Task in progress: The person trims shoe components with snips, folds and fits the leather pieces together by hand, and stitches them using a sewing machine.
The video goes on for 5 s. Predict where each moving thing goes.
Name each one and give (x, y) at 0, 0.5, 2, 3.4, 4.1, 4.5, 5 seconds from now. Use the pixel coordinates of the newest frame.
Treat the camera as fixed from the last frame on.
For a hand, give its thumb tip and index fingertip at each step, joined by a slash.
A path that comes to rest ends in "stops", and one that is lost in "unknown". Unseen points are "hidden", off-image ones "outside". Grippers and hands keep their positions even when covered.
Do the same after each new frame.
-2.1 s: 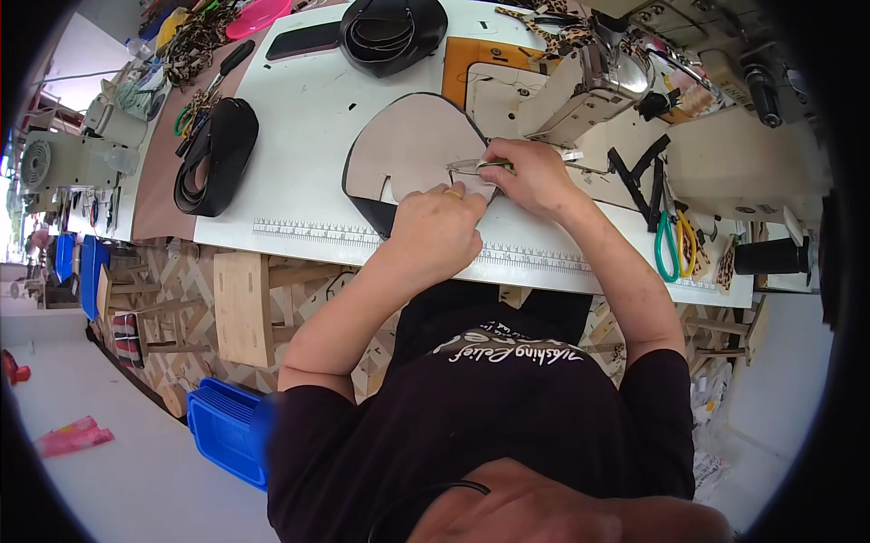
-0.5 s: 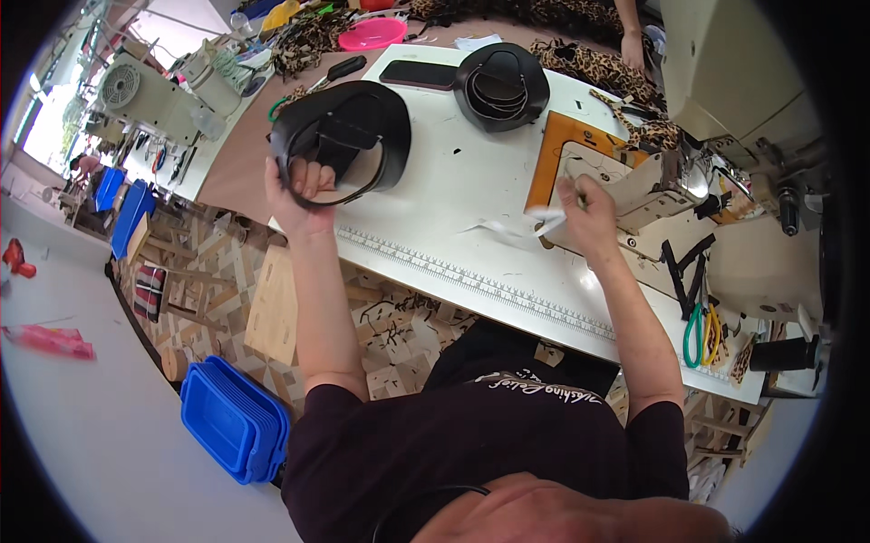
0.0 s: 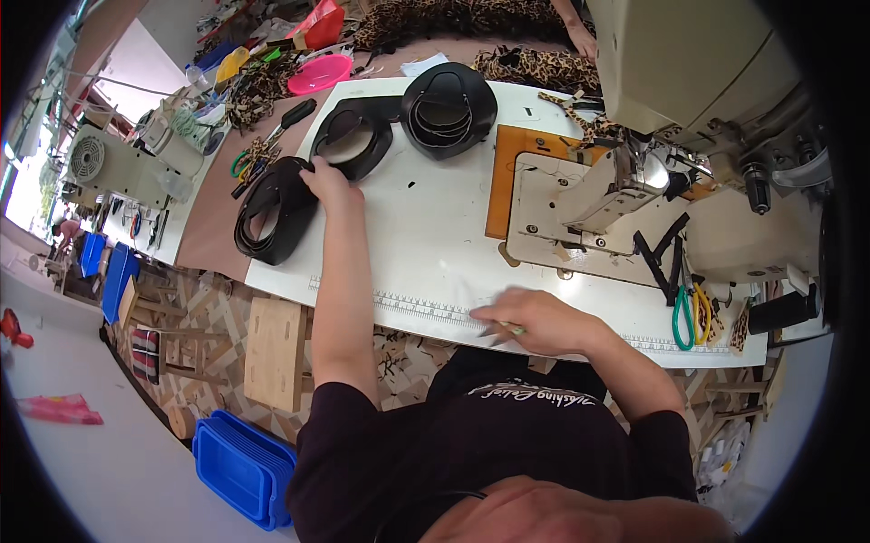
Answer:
green-handled thread snips: (503, 329) (622, 299) hidden (662, 325) (676, 387) (634, 300) (642, 290)
black leather shoe upper: (449, 109) (453, 116) (502, 278) (552, 310) (504, 294) (495, 316) (527, 305)
left hand: (316, 152)/(324, 145) (468, 180)/(458, 171) (509, 307)/(510, 293) (603, 319)/(608, 316) (531, 289)/(536, 280) (499, 320)/(527, 288) (477, 313)/(480, 302)
right hand: (507, 322)/(479, 308) (641, 296)/(634, 290) (535, 296)/(529, 298) (701, 360)/(696, 354) (695, 398)/(699, 395) (650, 332)/(667, 311) (504, 336)/(499, 291)

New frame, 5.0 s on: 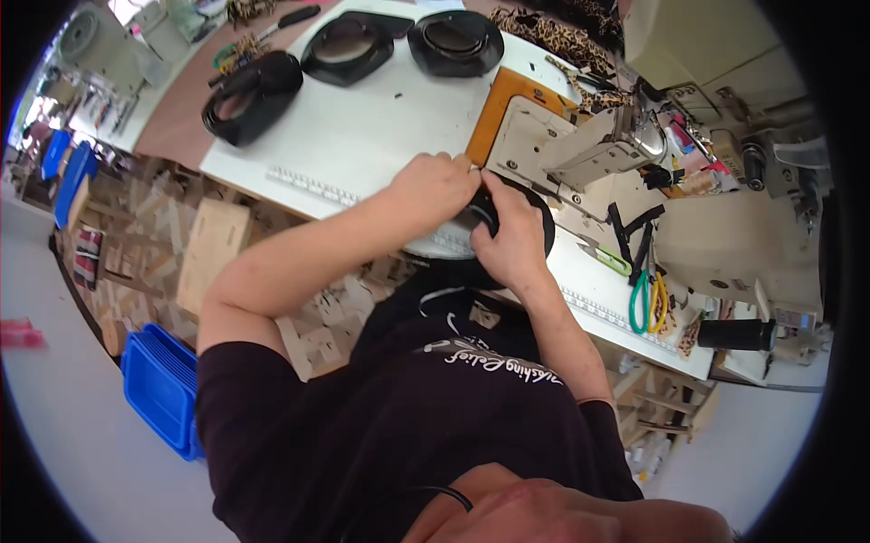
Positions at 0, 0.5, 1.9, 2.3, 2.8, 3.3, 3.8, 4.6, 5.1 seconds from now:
black leather shoe upper: (489, 238) (452, 247) (529, 279) (524, 275) (546, 280) (555, 281) (554, 279) (559, 281) (549, 279)
left hand: (457, 194)/(462, 183) (433, 183)/(447, 178) (530, 227)/(529, 218) (519, 227)/(524, 213) (537, 228)/(552, 213) (552, 231)/(554, 227) (553, 227)/(558, 225) stops
right hand: (482, 226)/(488, 172) (486, 236)/(486, 196) (539, 243)/(548, 236) (545, 245)/(550, 240) (558, 236)/(569, 232) (567, 243)/(577, 237) (560, 234)/(563, 234) (568, 240)/(575, 223) (557, 230)/(557, 228)

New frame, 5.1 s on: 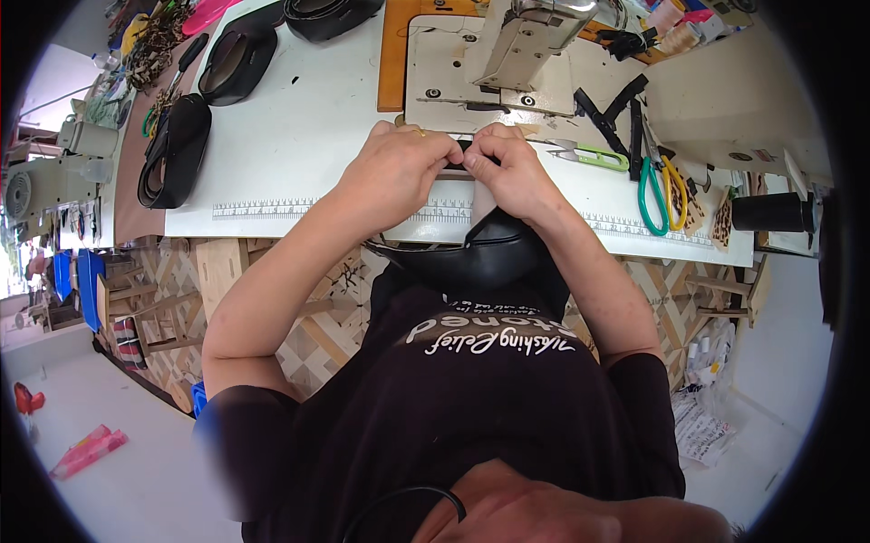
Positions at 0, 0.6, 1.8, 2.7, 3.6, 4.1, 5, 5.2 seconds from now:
black leather shoe upper: (469, 238) (476, 250) (459, 262) (431, 281) (403, 245) (424, 251) (426, 258) (423, 245)
left hand: (442, 166)/(448, 165) (450, 178)/(449, 169) (410, 168)/(412, 136) (419, 176)/(414, 167) (403, 154)/(405, 146) (419, 185)/(421, 168) (419, 178)/(434, 155) (389, 151)/(400, 127)
right hand: (465, 163)/(467, 160) (482, 177)/(482, 163) (460, 190)/(462, 184) (450, 184)/(443, 187) (427, 163)/(434, 170) (442, 167)/(435, 172) (435, 188)/(433, 176) (426, 172)/(424, 158)

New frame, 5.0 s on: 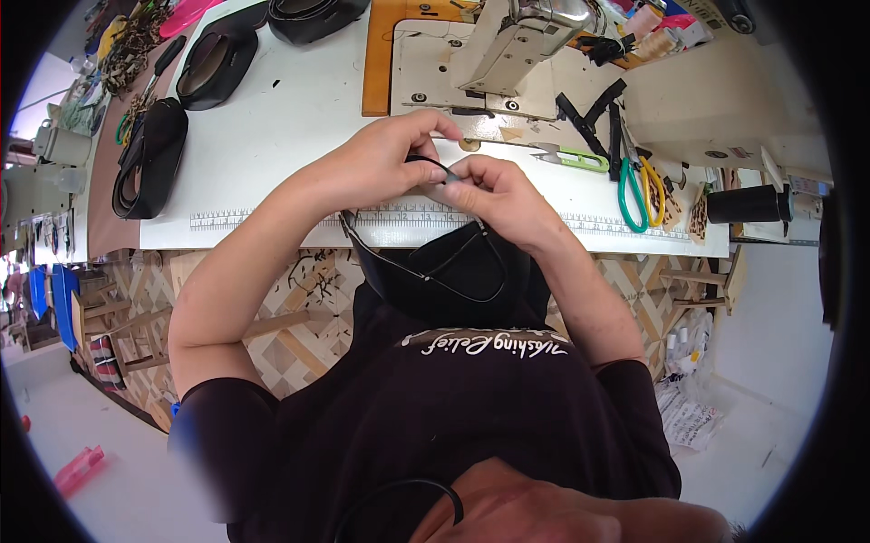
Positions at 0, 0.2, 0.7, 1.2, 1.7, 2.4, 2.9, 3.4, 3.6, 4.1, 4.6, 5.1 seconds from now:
black leather shoe upper: (440, 261) (439, 247) (432, 240) (451, 249) (460, 251) (455, 255) (449, 261) (438, 252) (426, 255) (415, 264) (403, 257) (399, 264)
left hand: (434, 180)/(447, 157) (401, 152)/(415, 128) (422, 164)/(419, 157) (453, 156)/(453, 148) (455, 191)/(456, 182) (451, 190)/(450, 181) (437, 199)/(454, 155) (413, 138)/(421, 124) (407, 140)/(422, 101) (362, 113)/(349, 71) (397, 136)/(396, 130) (386, 135)/(389, 147)
right hand: (446, 190)/(443, 178) (439, 174)/(437, 159) (442, 172)/(437, 156) (468, 184)/(470, 195) (469, 176)/(465, 198) (477, 209)/(485, 199) (468, 197)/(478, 194) (464, 178)/(471, 174) (438, 178)/(434, 160) (415, 167)/(415, 161) (442, 158)/(450, 152) (413, 159)/(400, 155)

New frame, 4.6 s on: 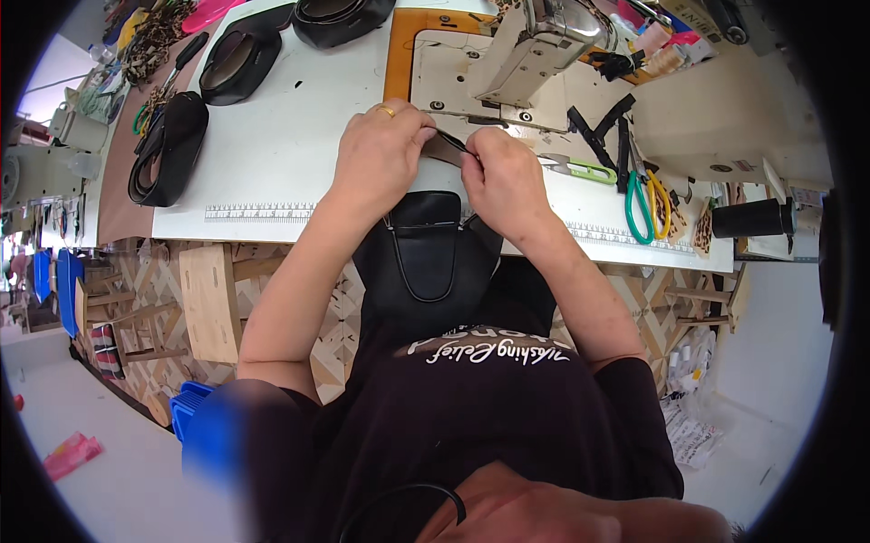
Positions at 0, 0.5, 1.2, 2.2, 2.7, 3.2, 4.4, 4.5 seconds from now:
black leather shoe upper: (427, 244) (422, 253) (423, 241) (397, 252) (398, 261) (384, 263) (392, 238) (383, 244)
left hand: (427, 133)/(426, 128) (415, 133)/(417, 145) (434, 138)/(427, 134) (433, 177)/(428, 128) (434, 161)/(435, 174) (398, 130)/(362, 94) (416, 174)/(411, 184) (411, 179)/(405, 191)
right hand: (466, 156)/(474, 151) (440, 155)/(429, 151) (487, 152)/(489, 147) (468, 166)/(470, 161) (468, 183)/(465, 170) (459, 173)/(453, 163) (478, 184)/(475, 175) (480, 188)/(476, 178)

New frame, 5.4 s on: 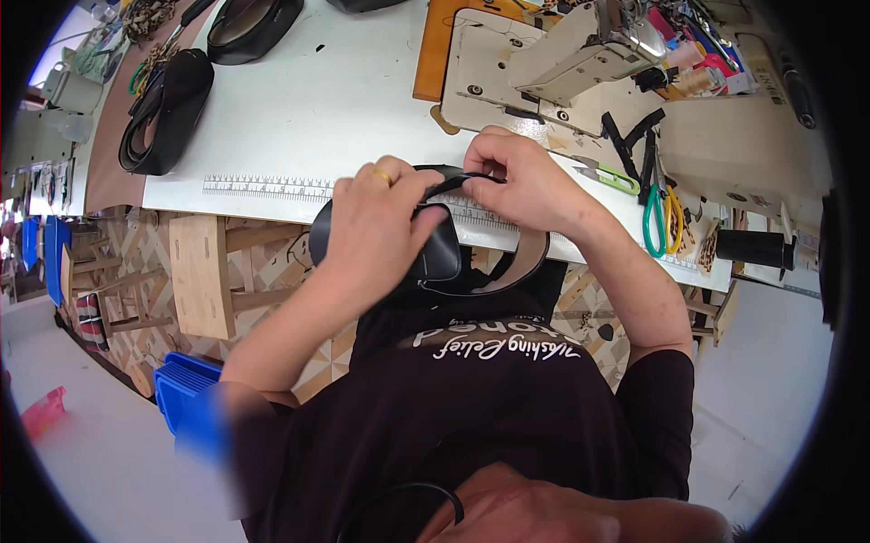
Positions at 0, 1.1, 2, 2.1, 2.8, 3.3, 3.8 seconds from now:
black leather shoe upper: (415, 242) (362, 258) (415, 248) (422, 244) (421, 223) (409, 213) (415, 223)
left hand: (436, 221)/(432, 192) (382, 232)/(336, 172) (425, 204)/(425, 196) (431, 203)/(431, 193) (460, 188)/(457, 186) (446, 193)/(444, 180) (450, 190)/(447, 188)
right hand: (472, 188)/(477, 177) (383, 212)/(384, 206) (489, 207)/(497, 192) (495, 208)/(502, 190) (472, 183)/(476, 187) (466, 184)/(469, 177) (464, 177)/(471, 185)

